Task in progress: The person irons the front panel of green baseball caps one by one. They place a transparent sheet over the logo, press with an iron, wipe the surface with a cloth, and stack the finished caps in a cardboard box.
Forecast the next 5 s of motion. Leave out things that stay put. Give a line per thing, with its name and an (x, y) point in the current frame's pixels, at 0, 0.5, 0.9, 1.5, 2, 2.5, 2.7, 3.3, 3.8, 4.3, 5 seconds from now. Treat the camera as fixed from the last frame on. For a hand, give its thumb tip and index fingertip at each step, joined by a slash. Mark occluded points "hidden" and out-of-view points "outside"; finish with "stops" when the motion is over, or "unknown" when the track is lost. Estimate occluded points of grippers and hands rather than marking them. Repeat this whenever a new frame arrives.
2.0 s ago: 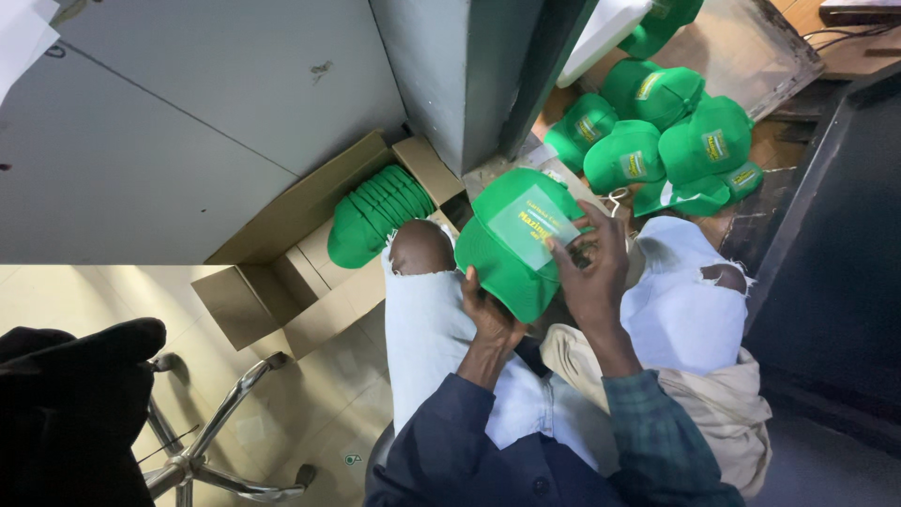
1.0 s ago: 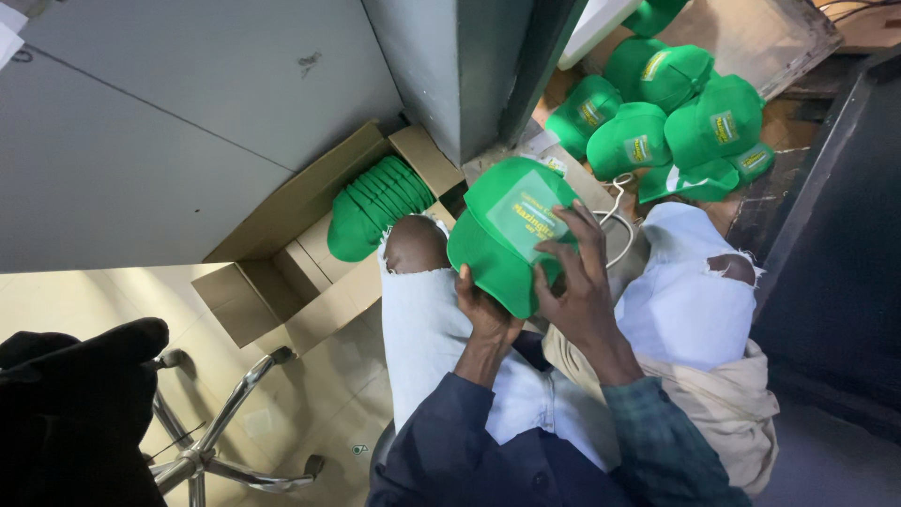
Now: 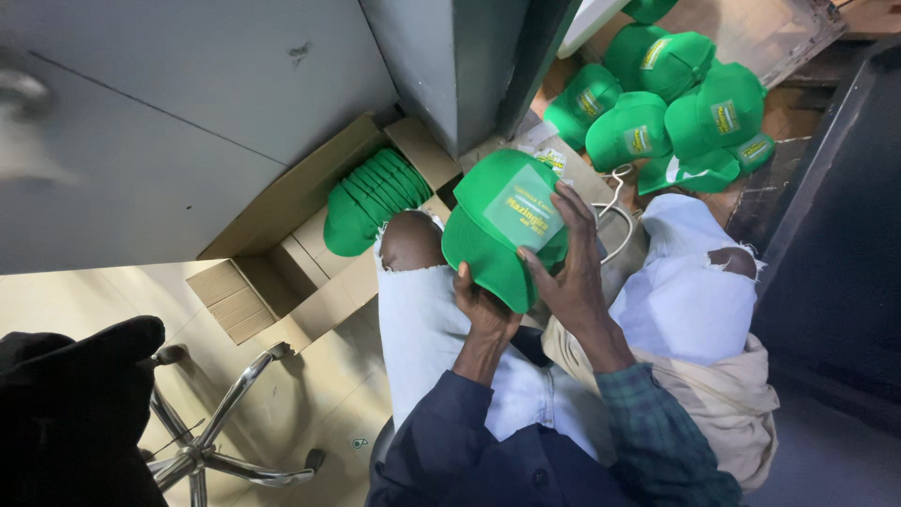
green baseball cap: (504, 227) (506, 227) (509, 227) (509, 226) (498, 221) (493, 220) (487, 218) (495, 220) (496, 223) (492, 225) (514, 217)
clothes iron: hidden hidden (589, 243) (591, 253) (660, 179) (545, 220) (546, 223) (547, 231) (557, 237) (553, 231) (583, 224)
left hand: (462, 262)/(491, 232) (453, 260)/(487, 230) (445, 261)/(483, 231) (446, 261)/(482, 236) (448, 261)/(471, 225) (471, 256)/(488, 224) (487, 255)/(493, 220) (501, 265)/(503, 225) (516, 274)/(510, 233) (491, 265)/(494, 221) (511, 250)/(514, 217)
right hand: (520, 246)/(553, 197) (525, 244)/(555, 195) (612, 211)/(641, 178) (593, 246)/(597, 240) (664, 187)/(698, 191) (539, 217)/(571, 203) (541, 218)/(570, 200) (545, 221)/(576, 203) (556, 222)/(591, 204) (555, 227)/(586, 211) (581, 223)/(612, 209)

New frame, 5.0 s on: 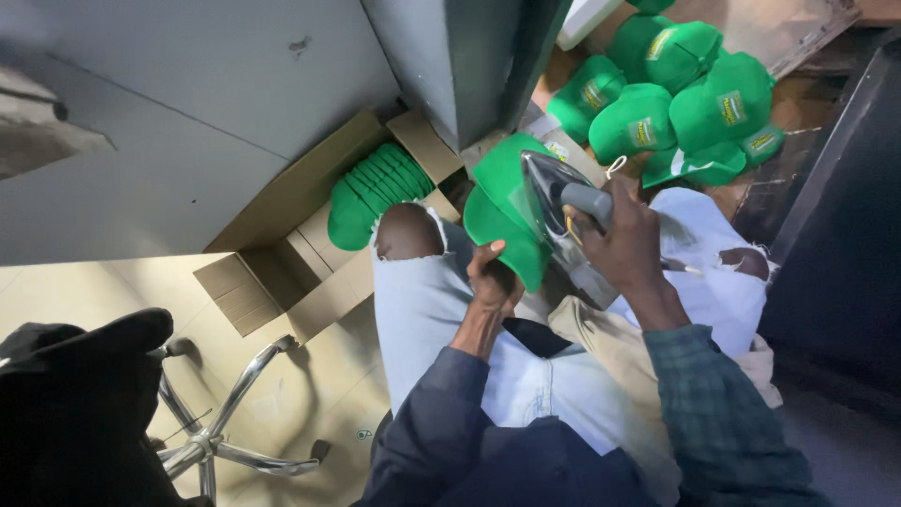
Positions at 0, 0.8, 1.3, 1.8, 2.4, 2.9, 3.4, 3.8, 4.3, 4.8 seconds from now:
green baseball cap: (505, 208) (529, 205) (523, 202) (521, 201) (520, 200) (531, 208) (492, 178) (494, 175) (443, 164) (308, 186)
clothes iron: (572, 214) (610, 195) (596, 221) (597, 205) (594, 193) stops
translucent square sheet: hidden (537, 194) (531, 190) (531, 189) (532, 188) (548, 206) (552, 206) hidden hidden hidden
left hand: (502, 242)/(507, 208) (501, 198)/(513, 189) (495, 201)/(508, 189) (493, 198)/(506, 188) (498, 201)/(508, 190) (511, 211)/(516, 204) (466, 212)/(470, 193) (454, 221)/(464, 196) (405, 237)/(406, 185) (276, 211)/(259, 211)
right hand: (571, 213)/(601, 200) (604, 213)/(616, 211) (587, 219)/(612, 231) (594, 219)/(608, 219) (604, 220)/(635, 217) (556, 209)/(565, 195) (557, 213)/(559, 214) (553, 196)/(566, 183) (480, 152)/(494, 93) (373, 173)/(363, 135)

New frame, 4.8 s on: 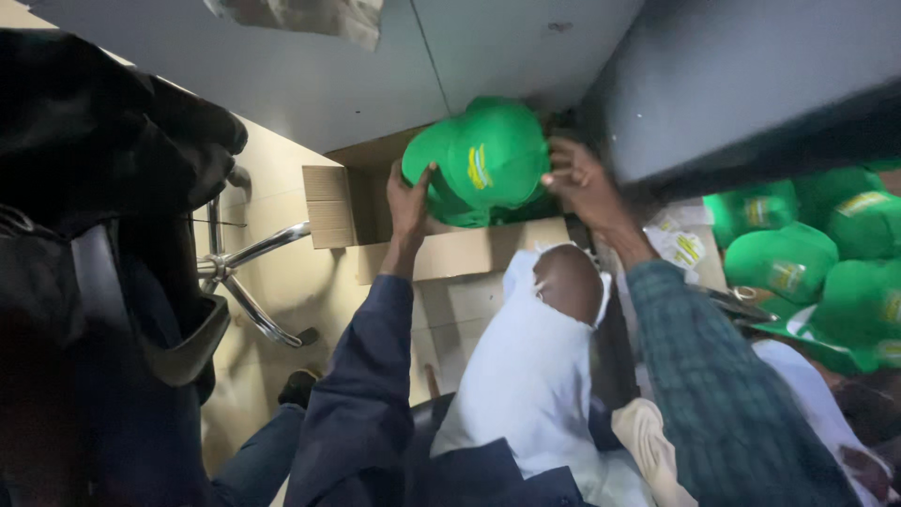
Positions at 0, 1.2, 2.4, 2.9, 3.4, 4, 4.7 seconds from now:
green baseball cap: (479, 159) (458, 190) stops
green baseball cap: (779, 268) (779, 268) (766, 253) (782, 262) outside (653, 335) (673, 334)
small clear logo backing film: (786, 276) (786, 276) (764, 270) (780, 281) outside (684, 326) (725, 367)
left hand: (438, 165)/(420, 155) (475, 227)/(469, 211) (729, 251)/(711, 232) (753, 258)/(744, 251) (855, 244)/(847, 234) (584, 328)/(634, 346) (590, 360)/(617, 369)
right hand: (545, 182)/(557, 140) (584, 236)/(584, 220) (769, 287)/(776, 283) (781, 291)/(791, 292) outside (782, 349)/(772, 337) (712, 373)/(762, 338)

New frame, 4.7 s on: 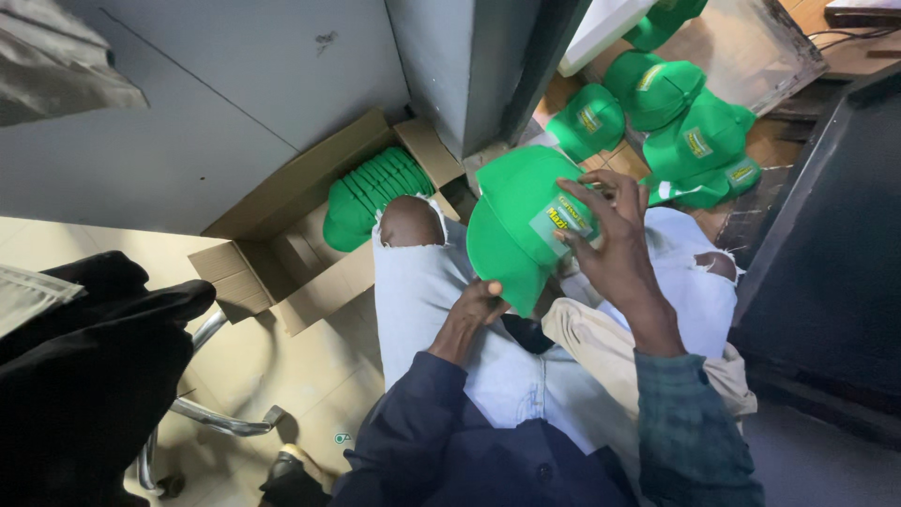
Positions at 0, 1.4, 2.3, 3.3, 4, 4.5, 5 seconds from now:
green baseball cap: (532, 225) (510, 216) (467, 193) (460, 212) (482, 192) (492, 207) (495, 230)
translucent square sheet: hidden hidden hidden hidden (537, 171) (566, 166) (518, 208)
small clear logo backing film: (562, 223) (565, 225) (521, 228) (514, 191) hidden hidden hidden
left hand: (496, 286)/(522, 283) (456, 232)/(490, 209) (471, 181)/(470, 183) (464, 200)/(459, 201) (469, 178)/(467, 179) (433, 209)/(467, 192) (449, 244)/(489, 217)
right hand: (551, 230)/(559, 182) (587, 228)/(598, 224) (535, 233)/(540, 230) (506, 210)/(513, 197) (531, 173)/(541, 181) (577, 182)/(612, 133) (519, 231)/(529, 212)

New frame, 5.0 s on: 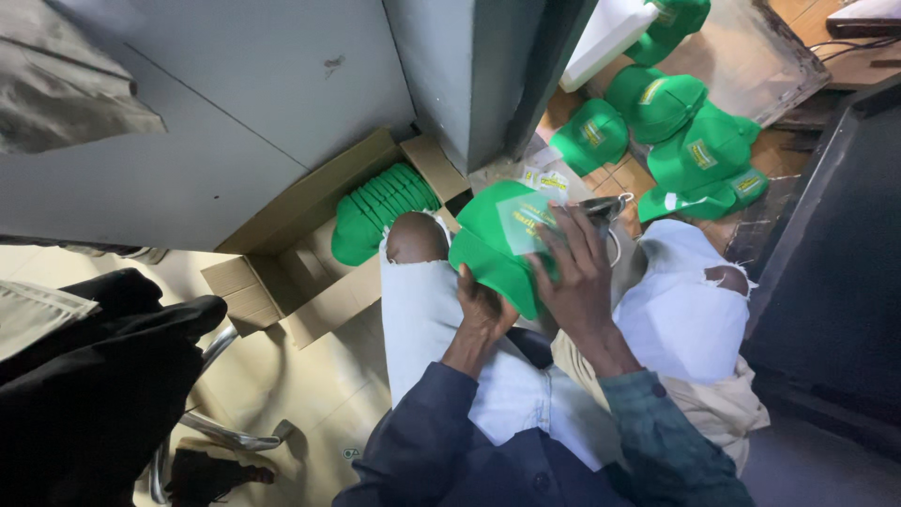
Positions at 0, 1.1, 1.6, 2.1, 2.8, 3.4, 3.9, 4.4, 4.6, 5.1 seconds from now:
green baseball cap: (505, 244) (513, 235) (512, 230) (517, 233) (507, 222) (484, 217) stops
clothes iron: (602, 213) (602, 213) (602, 213) (602, 213) (649, 155) (531, 209) stops
translucent square sheet: (528, 223) (537, 218) (536, 211) (531, 214) (522, 202) (504, 209) (517, 216) (516, 215) hidden hidden
left hand: (460, 258)/(499, 231) (479, 270)/(506, 239) (477, 266)/(506, 237) (465, 264)/(494, 240) (454, 250)/(486, 224) (475, 243)/(495, 223) (514, 258)/(506, 221) (507, 260)/(504, 231) (505, 257)/(498, 225) (499, 250)/(508, 236)
right hand: (529, 245)/(539, 226) (518, 249)/(539, 211) (524, 242)/(542, 205) (629, 212)/(629, 211) (651, 170)/(666, 173) (542, 219)/(564, 198) (546, 221)/(572, 208) stops

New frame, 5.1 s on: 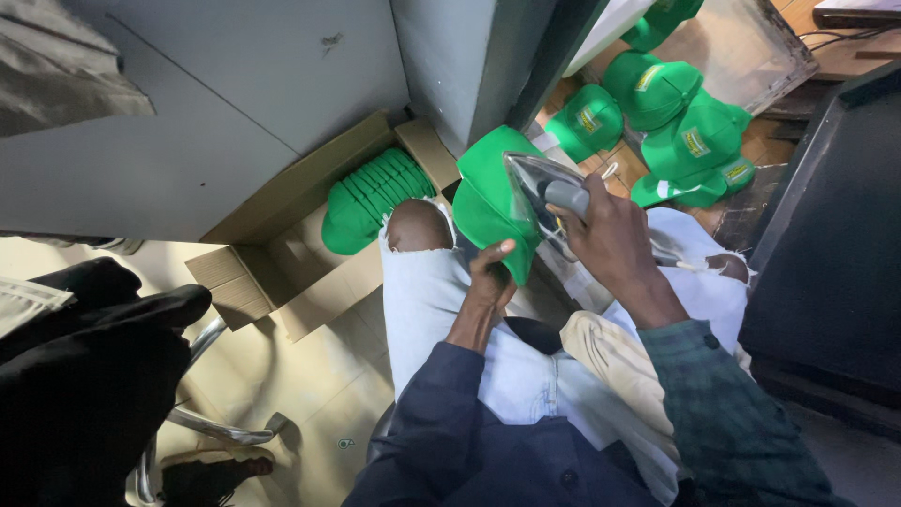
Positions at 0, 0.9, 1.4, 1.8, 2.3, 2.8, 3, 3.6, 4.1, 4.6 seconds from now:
green baseball cap: (496, 199) (501, 203) (530, 194) (525, 206) (512, 215) (514, 213) (518, 216) (523, 210) (536, 212) (517, 188)
clothes iron: (550, 201) (558, 202) (602, 189) (607, 187) (578, 219) (579, 273) (588, 239) (598, 236) stops
translucent square sheet: hidden hidden (551, 182) (537, 194) (526, 205) (526, 201) (531, 205) (538, 199) (545, 218) (554, 244)
left hand: (510, 238)/(519, 224) (514, 226)/(526, 230) (533, 199)/(532, 194) (513, 199)/(517, 196) (504, 208)/(511, 206) (503, 207)/(505, 202) (507, 209)/(510, 204) (514, 207)/(516, 201) (526, 216)/(526, 207) (502, 220)/(501, 197)
right hand: (558, 210)/(585, 197) (566, 214)/(586, 205) (598, 195)/(609, 202) (603, 205)/(612, 207) (582, 254)/(586, 243) (572, 281)/(581, 279) (589, 254)/(596, 253) (588, 285)/(597, 275) (564, 213)/(576, 212) (570, 255)/(575, 252)

